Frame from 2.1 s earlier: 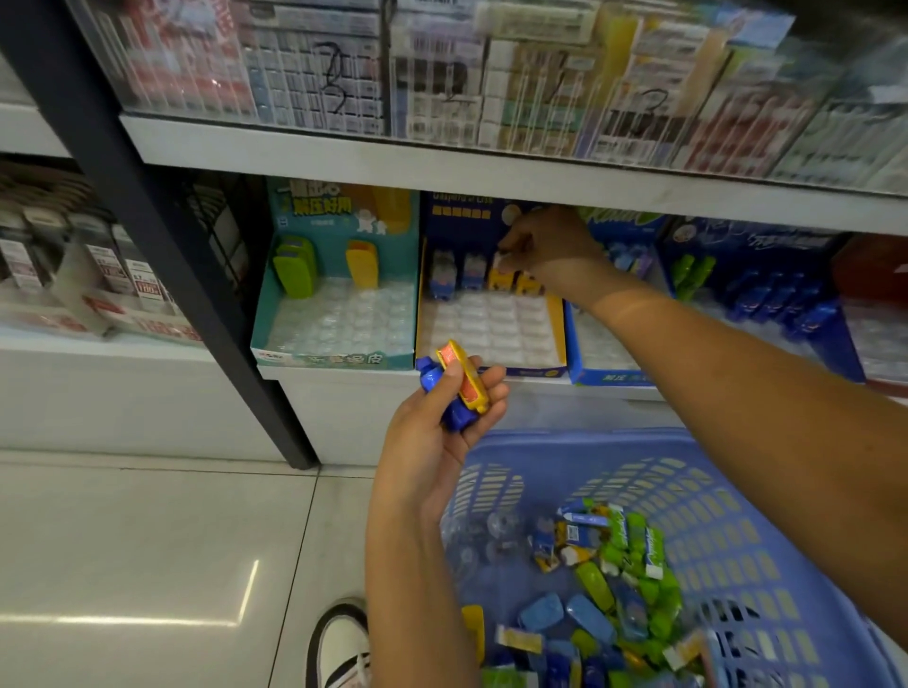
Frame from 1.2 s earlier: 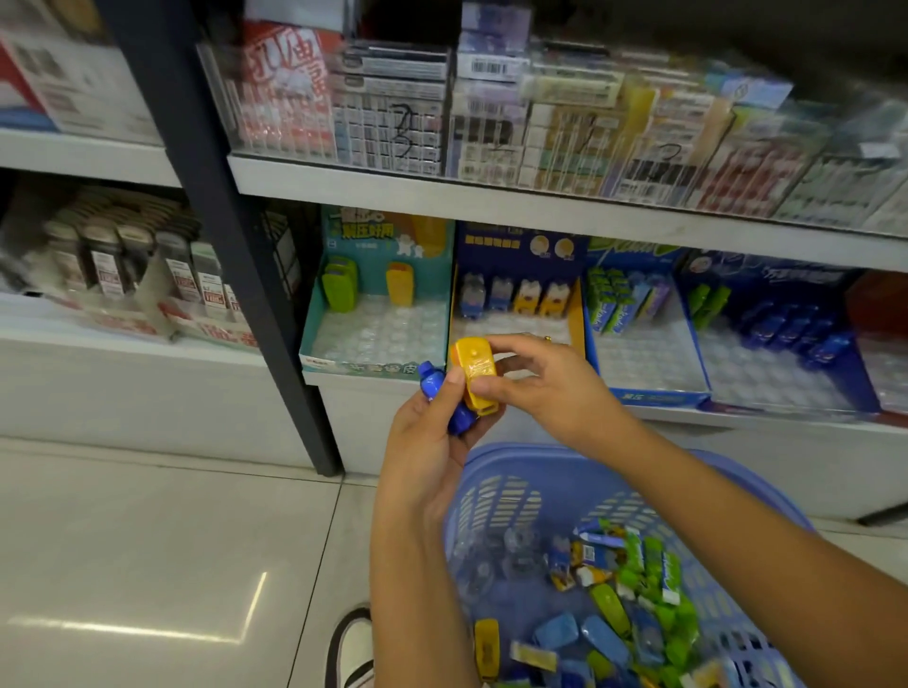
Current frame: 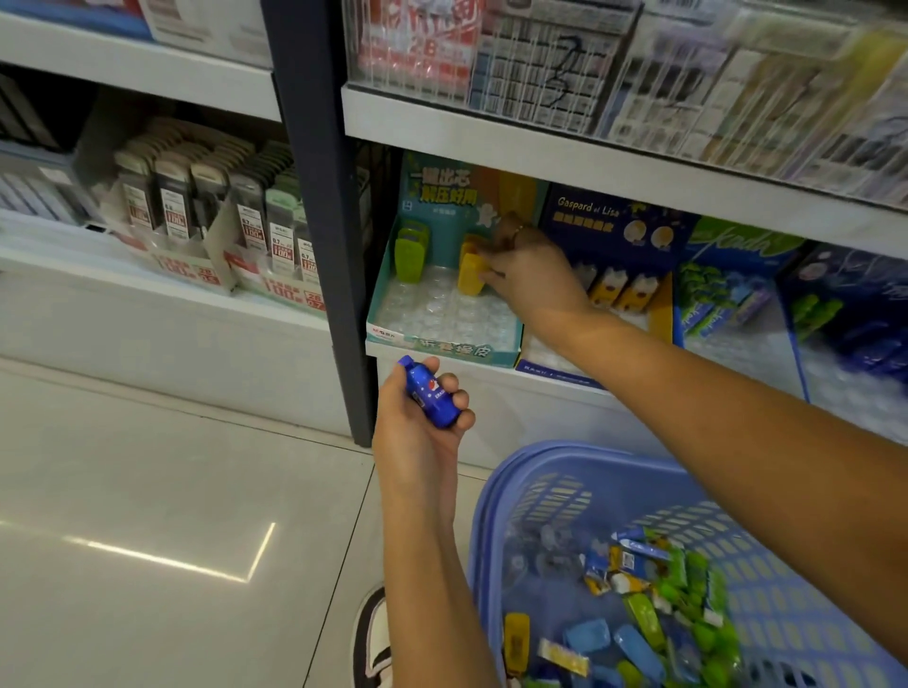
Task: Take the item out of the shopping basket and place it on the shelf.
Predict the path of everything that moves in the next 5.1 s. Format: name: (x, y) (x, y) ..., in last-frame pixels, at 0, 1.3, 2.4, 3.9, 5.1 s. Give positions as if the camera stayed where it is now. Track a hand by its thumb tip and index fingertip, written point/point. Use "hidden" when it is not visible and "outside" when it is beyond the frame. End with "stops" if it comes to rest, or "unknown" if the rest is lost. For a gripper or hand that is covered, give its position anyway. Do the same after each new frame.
blue mini Pepsi bottle: (430, 393) outside outside stops
green and blue gum-style pack: hidden hidden hidden (762, 523) (729, 322)
left hand: (407, 362)/(443, 362) (803, 437)/(776, 378) (760, 496)/(756, 481) (800, 590)/(792, 557) (696, 375)/(702, 386)
right hand: (477, 261)/(479, 245) outside (841, 479)/(839, 468) (728, 512)/(741, 534) (760, 308)/(747, 301)

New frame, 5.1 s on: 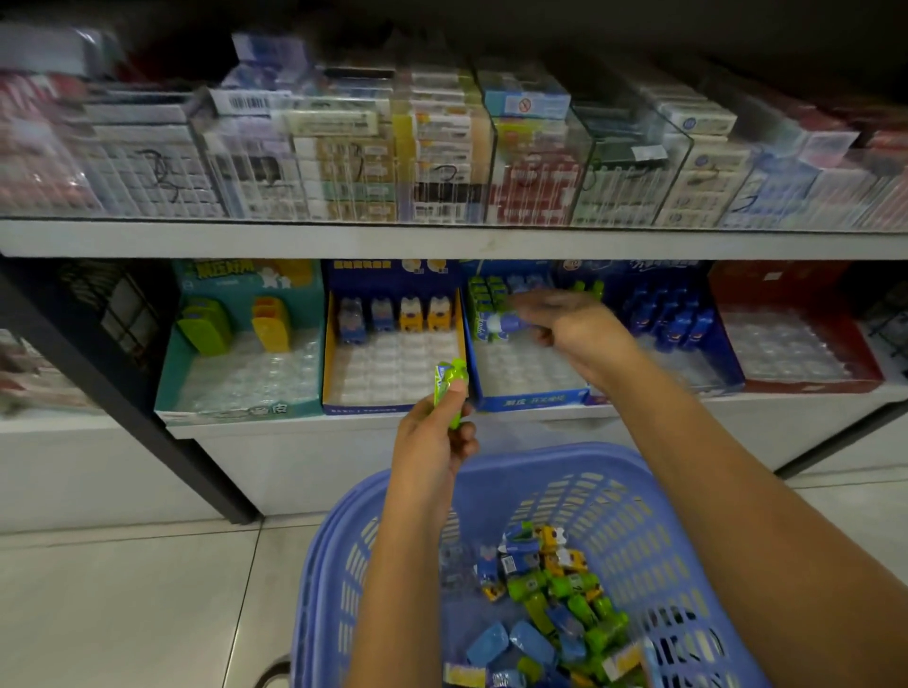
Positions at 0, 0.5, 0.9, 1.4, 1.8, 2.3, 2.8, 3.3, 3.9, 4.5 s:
green and blue gum-style pack: (444, 383) (436, 381) (444, 388) (459, 389) (507, 381) (556, 388) (535, 392) (545, 402) (550, 404) (543, 392)
green mini soda bottle: (458, 374) (450, 375) (460, 382) (478, 390) (543, 386) (600, 386) (619, 305) stops
left hand: (461, 382)/(471, 390) (453, 381)/(462, 390) (470, 389)/(472, 393) (493, 396)/(486, 390) (536, 394)/(536, 390) (595, 393)/(589, 380) (557, 370)/(576, 405) (537, 381)/(569, 408) (538, 391)/(578, 410) (530, 374)/(575, 402)
right hand: (519, 307)/(509, 303) (497, 314)/(491, 298) (491, 326)/(495, 319) (510, 349)/(505, 335) (559, 389)/(551, 370) (621, 369)/(605, 367) (625, 305)/(620, 287) (617, 289)/(614, 273) (609, 294)/(608, 277) (550, 390)/(540, 373)

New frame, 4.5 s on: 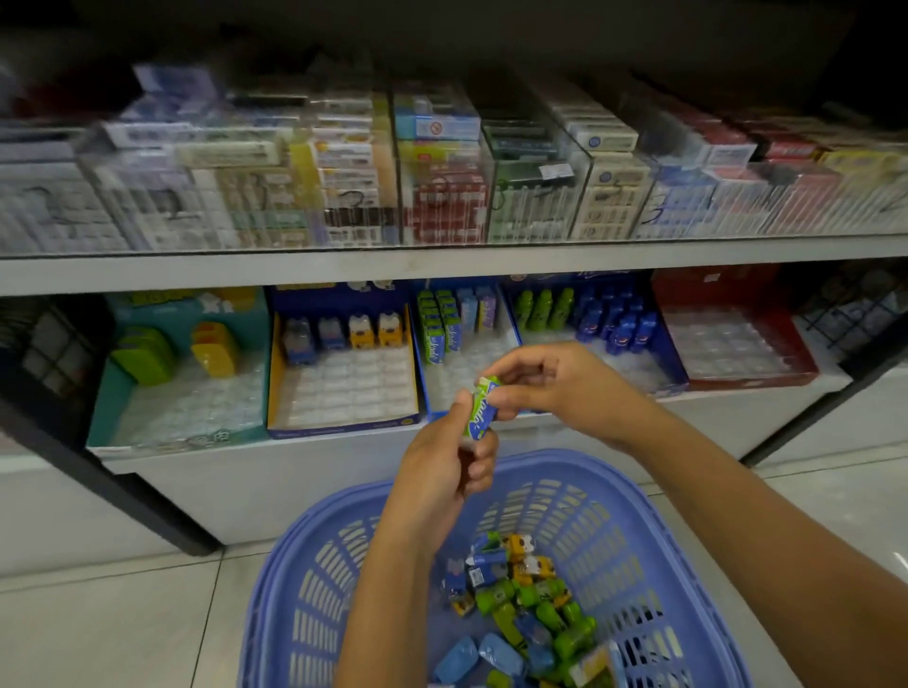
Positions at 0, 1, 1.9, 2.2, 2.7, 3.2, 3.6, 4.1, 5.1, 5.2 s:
green and blue gum-style pack: (482, 406) (456, 342) stops
green mini soda bottle: hidden hidden hidden hidden (521, 492) (547, 441) (573, 325) (529, 321) stops
green mini soda bottle: hidden hidden hidden hidden (472, 512) (428, 462) (456, 447) (464, 435) (512, 454) (517, 447)
blue eraser with clear cap: hidden hidden hidden hidden (501, 512) (467, 448) (499, 432) (502, 425) (533, 453) (536, 455)
left hand: (468, 389)/(513, 414) (481, 435)/(466, 390) (485, 590)/(490, 561) (499, 579)/(496, 585) (508, 507)/(506, 516) (461, 441)/(468, 453) (495, 426)/(503, 439) (501, 417)/(511, 425) (562, 478)/(536, 463) (568, 465)/(537, 454)
right hand: (487, 403)/(477, 387) (460, 340)/(461, 323) (520, 641)/(529, 603) (518, 617)/(529, 567) (507, 504)/(497, 499) (546, 464)/(548, 430) (571, 325)/(578, 309) (524, 334)/(519, 309) (509, 459)/(510, 437) (516, 452)/(520, 430)

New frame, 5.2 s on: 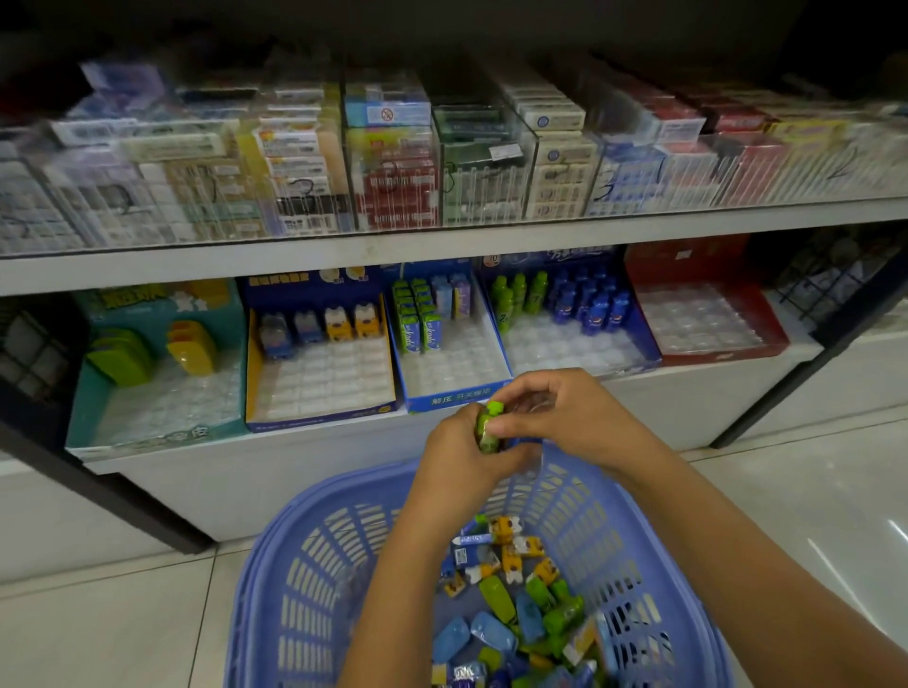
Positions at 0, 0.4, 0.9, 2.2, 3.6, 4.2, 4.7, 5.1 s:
green mini soda bottle: (490, 427) (555, 322) (524, 307) stops
blue eraser with clear cap: (513, 433) (526, 443) (482, 410) (338, 332) (307, 338) stops
green and blue gum-style pack: (472, 539) (472, 539) (472, 539) (472, 539) (472, 539) (470, 551) (503, 510) (509, 456)
left hand: (538, 441)/(510, 433) (528, 437)/(517, 437) (481, 399)/(482, 406) (338, 429)/(300, 389) (421, 550)/(425, 549) (445, 569)/(431, 544) (469, 530)/(479, 544) (480, 463)/(491, 467)
right hand: (487, 431)/(490, 410) (557, 320)/(565, 302) (525, 313)/(526, 288) (347, 327)/(349, 311) (471, 546)/(466, 521) (477, 564)/(470, 521) (486, 528)/(489, 507) (488, 471)/(485, 448)

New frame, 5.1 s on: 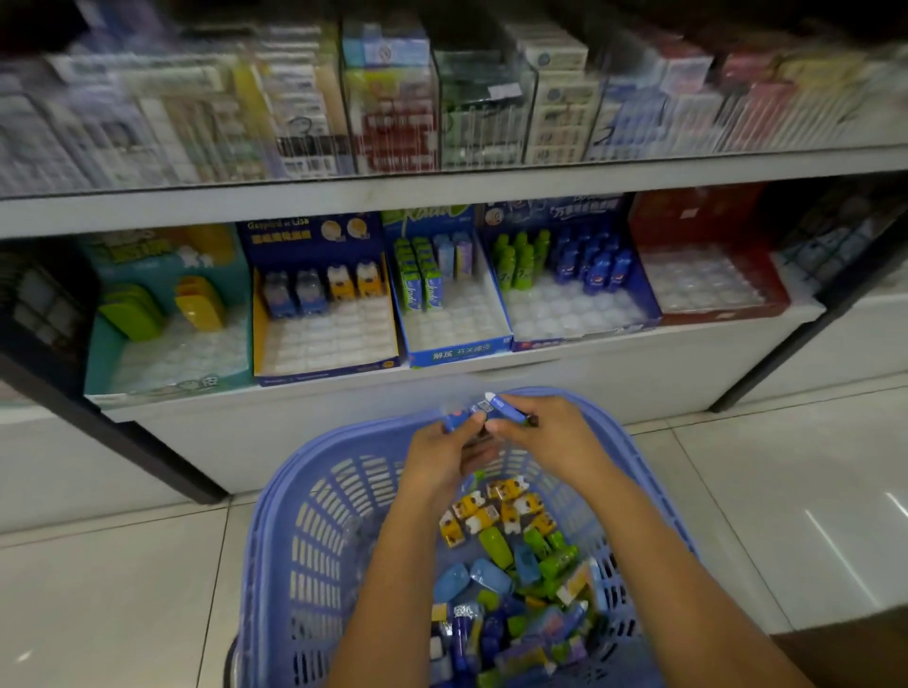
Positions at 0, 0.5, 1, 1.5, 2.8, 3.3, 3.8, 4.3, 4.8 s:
green and blue gum-style pack: (508, 409) (499, 316) (417, 286) (413, 292) (418, 301) stops
blue eraser with clear cap: (480, 414) (458, 358) (386, 346) (377, 347) (285, 293) (284, 308) stops
blue eraser with clear cap: (455, 420) (417, 351) (347, 344) (339, 346) (240, 378) (241, 382) (280, 375) (328, 294) (311, 305)
left hand: (480, 415)/(490, 420) (444, 350)/(460, 350) (378, 347)/(384, 343) (370, 348)/(376, 339) (254, 359)/(280, 361) (203, 360)/(248, 359) (250, 352)/(288, 355) (319, 352)/(315, 341) (336, 373)/(319, 343)
right hand: (487, 423)/(485, 402) (495, 319)/(506, 305) (420, 283)/(417, 270) (417, 290)/(413, 278) (283, 299)/(283, 274) (279, 308)/(281, 292) (283, 403)/(273, 360) (326, 292)/(321, 271) (308, 308)/(299, 289)

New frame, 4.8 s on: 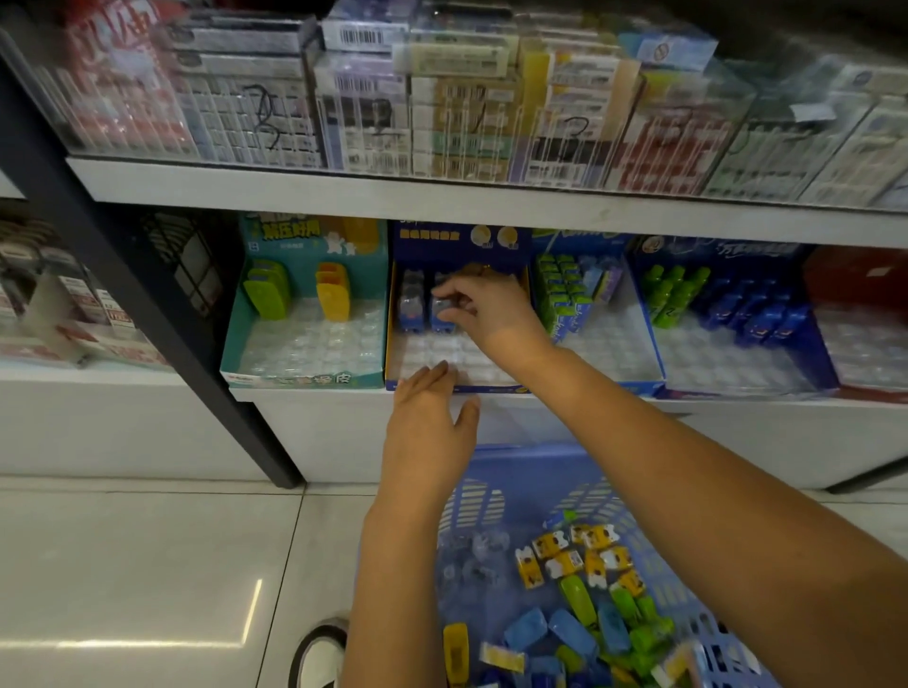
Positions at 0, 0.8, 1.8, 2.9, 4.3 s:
yellow and white character eraser: hidden hidden (550, 563) (502, 299) hidden
yellow and white character eraser: hidden hidden (524, 550) (465, 364) (475, 300)
left hand: (470, 391)/(450, 354) (542, 530)/(550, 548) (536, 563)/(528, 567) (470, 371)/(465, 355) (499, 393)/(477, 350)
right hand: (444, 315)/(435, 292) (580, 562)/(554, 535) (556, 554)/(542, 532) (506, 292)/(506, 279) (478, 297)/(482, 285)

